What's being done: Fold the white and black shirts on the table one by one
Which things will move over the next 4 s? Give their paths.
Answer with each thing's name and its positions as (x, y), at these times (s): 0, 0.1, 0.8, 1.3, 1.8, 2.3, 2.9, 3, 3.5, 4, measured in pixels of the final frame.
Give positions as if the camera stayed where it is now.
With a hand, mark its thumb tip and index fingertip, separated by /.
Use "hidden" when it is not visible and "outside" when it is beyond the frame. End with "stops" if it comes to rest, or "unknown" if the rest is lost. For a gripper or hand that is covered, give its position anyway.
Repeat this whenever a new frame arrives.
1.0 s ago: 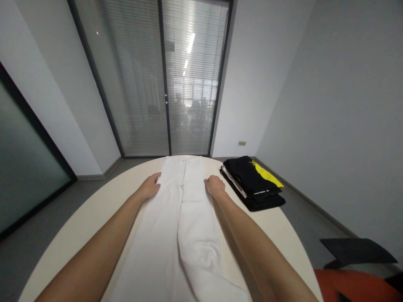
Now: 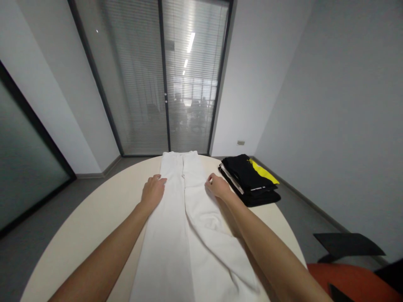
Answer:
left hand: (162, 185)/(167, 181) (172, 192)/(177, 187) (188, 204)/(193, 201) (187, 207)/(192, 201) (184, 199)/(185, 194) (182, 198)/(182, 190) (183, 208)/(189, 202) (183, 208)/(189, 201) (180, 209)/(186, 210) (180, 211)/(187, 205)
right hand: (207, 184)/(209, 181) (203, 191)/(206, 192) (219, 293)/(204, 259) (216, 253)/(224, 246) (215, 210)/(212, 204) (209, 214)/(214, 207) (214, 248)/(211, 234) (209, 246)/(203, 235) (197, 245)/(189, 246) (187, 253)/(176, 249)

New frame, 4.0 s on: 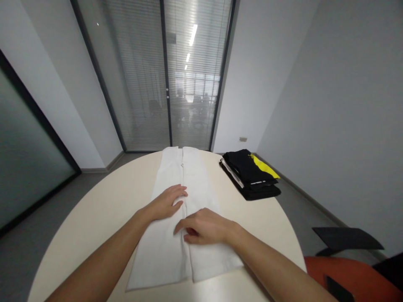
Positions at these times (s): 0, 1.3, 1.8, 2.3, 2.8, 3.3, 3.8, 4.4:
left hand: (181, 202)/(188, 197) (187, 198)/(191, 198) (189, 188)/(189, 183) (188, 186)/(189, 180) (182, 208)/(186, 192) (177, 235)/(184, 224) (181, 240)/(184, 241) (177, 250)/(187, 243)
right hand: (188, 239)/(177, 235) (191, 238)/(179, 239) (192, 239)/(178, 239) (191, 245)/(183, 246) (195, 239)/(189, 218) (208, 241)/(205, 231) (202, 245)/(192, 232) (195, 263)/(187, 250)

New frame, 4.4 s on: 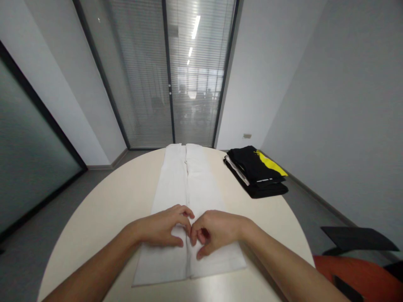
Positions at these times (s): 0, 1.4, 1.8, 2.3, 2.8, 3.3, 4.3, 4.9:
left hand: (182, 248)/(191, 241) (175, 202)/(175, 186) (180, 228)/(184, 197) (177, 227)/(182, 200) (154, 214)/(151, 208) (151, 234)/(154, 220) (185, 228)/(199, 210) (183, 228)/(198, 207)
right hand: (200, 262)/(192, 248) (208, 290)/(178, 268) (204, 289)/(187, 264) (206, 297)/(189, 274) (229, 218)/(228, 208) (223, 225)/(223, 216) (198, 173)/(198, 173) (189, 165)/(188, 165)

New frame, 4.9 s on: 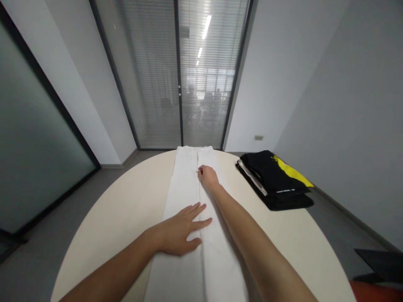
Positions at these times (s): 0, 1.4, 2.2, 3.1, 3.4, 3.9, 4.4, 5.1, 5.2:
white trousers: (199, 213) (203, 230) (202, 208) (204, 204) (202, 200) stops
left hand: (196, 244)/(212, 221) (193, 235)/(197, 228) (198, 227)/(198, 212) (203, 208)/(201, 207) (202, 204)/(202, 202) (170, 200)/(165, 198) (172, 209)/(170, 201) (175, 206)/(173, 202) (176, 202)/(173, 199)
right hand: (200, 171)/(199, 170) outside (207, 224)/(206, 229) (234, 213)/(228, 211) (226, 206)/(223, 201) (232, 208)/(231, 198) (230, 209)/(227, 204) (233, 206)/(235, 203) (233, 202)/(234, 198)

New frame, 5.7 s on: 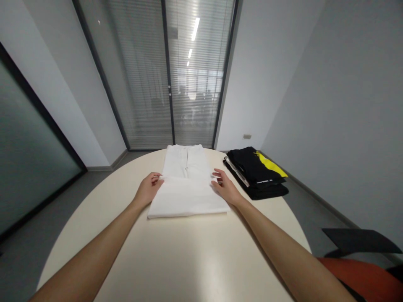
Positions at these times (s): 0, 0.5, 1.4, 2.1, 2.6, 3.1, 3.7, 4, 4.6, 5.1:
white trousers: (187, 184) (187, 184) (187, 194) (189, 206) (189, 206) (188, 201) (187, 196) stops
left hand: (167, 180)/(162, 177) (159, 193)/(152, 190) (147, 237)/(161, 223) (160, 204)/(160, 201) (158, 206)/(160, 203) (160, 185)/(160, 184) (159, 186)/(157, 178) (158, 191)/(154, 188) (167, 237)/(167, 224) (170, 237)/(173, 237)
right hand: (212, 181)/(214, 170) (214, 192)/(218, 184) (235, 232)/(215, 213) (221, 200)/(224, 201) (220, 204)/(223, 201) (218, 182)/(218, 179) (215, 190)/(213, 182) (216, 195)/(217, 191) (210, 244)/(210, 231) (214, 236)/(212, 234)

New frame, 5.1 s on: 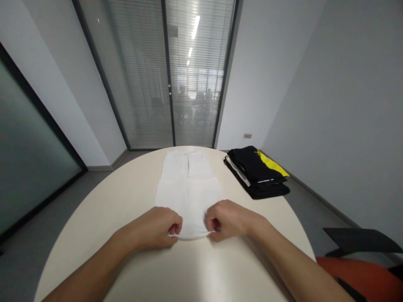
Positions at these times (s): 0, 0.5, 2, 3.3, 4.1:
white trousers: (188, 196) (193, 223) (191, 212) (194, 218) (198, 234)
left hand: (171, 238)/(174, 238) (181, 284)/(184, 275) (165, 170)/(163, 165) (164, 209)/(156, 205) (170, 194)/(167, 194)
right hand: (215, 237)/(214, 234) (217, 284)/(220, 276) (217, 168)/(216, 165) (224, 209)/(236, 212) (220, 191)/(228, 197)

